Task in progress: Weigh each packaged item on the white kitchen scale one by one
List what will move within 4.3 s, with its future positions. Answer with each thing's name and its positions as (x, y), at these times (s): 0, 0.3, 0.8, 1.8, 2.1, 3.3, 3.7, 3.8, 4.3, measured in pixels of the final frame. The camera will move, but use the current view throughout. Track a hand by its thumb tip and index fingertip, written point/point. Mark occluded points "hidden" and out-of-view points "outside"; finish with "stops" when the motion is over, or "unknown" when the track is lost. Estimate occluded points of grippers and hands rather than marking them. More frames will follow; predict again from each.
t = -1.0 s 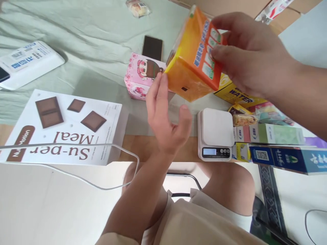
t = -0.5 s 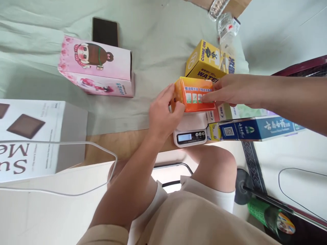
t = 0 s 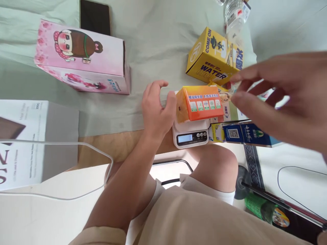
orange and yellow package: (199, 104) (199, 104) (199, 104) (199, 104) (199, 104) (250, 24) (238, 38) stops
yellow WATER box: (214, 59) (214, 59) (214, 59) (209, 60) (208, 61) (206, 56) stops
left hand: (172, 94)/(172, 87) (173, 89)/(175, 96) (173, 89)/(176, 97) (176, 83)/(176, 96) (176, 83)/(176, 96) (228, 56)/outside (221, 54)/outside (198, 39)/(196, 18) (37, 57)/(35, 50)

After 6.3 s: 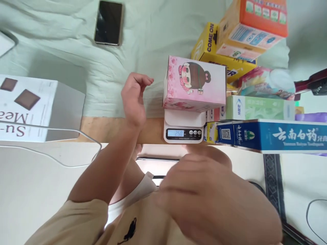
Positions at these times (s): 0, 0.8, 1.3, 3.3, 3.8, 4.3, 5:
pink cartoon girl box: (195, 83) (195, 83) (194, 81) (176, 43) stops
black smartphone: (109, 23) (109, 23) (109, 23) hidden (112, 11) (104, 23) (104, 23)
left hand: (137, 81)/(143, 87) (175, 114)/(165, 65) (177, 111)/(169, 58) unknown
right hand: (169, 206)/(165, 207) (150, 170)/(164, 172) (158, 136)/(153, 132) (165, 93)/(159, 82) (160, 94)/(158, 81) (85, 133)/(92, 112) (23, 116)/(68, 88)

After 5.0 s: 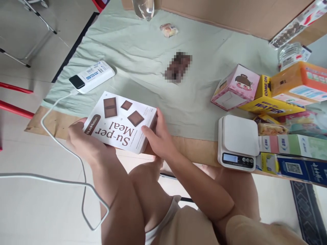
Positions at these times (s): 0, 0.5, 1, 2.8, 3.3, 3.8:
white Super Meal box: (121, 122) (190, 115) (261, 127) (251, 129) (261, 79) (265, 63)

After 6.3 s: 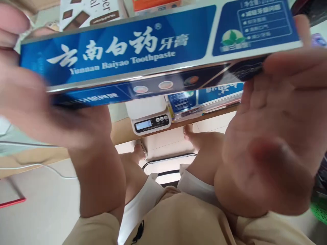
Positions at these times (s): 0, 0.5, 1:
blue Yunnan Baiyao toothpaste box: (156, 53) (108, 98) (124, 98)

